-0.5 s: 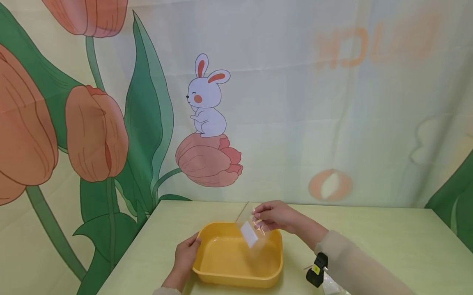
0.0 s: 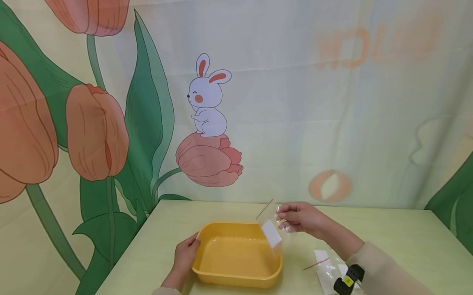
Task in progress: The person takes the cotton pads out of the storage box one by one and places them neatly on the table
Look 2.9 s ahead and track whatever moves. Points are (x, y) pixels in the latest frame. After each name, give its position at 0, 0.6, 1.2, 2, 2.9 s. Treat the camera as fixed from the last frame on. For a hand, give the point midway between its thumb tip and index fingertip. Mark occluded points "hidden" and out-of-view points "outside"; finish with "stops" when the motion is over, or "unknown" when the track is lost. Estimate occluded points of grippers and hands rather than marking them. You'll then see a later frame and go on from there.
clear zip bag with white cotton pad: (274, 229) (309, 236) (324, 245) (328, 249) (327, 251)
right hand: (267, 207) (298, 215) (312, 226) (322, 231) (325, 237)

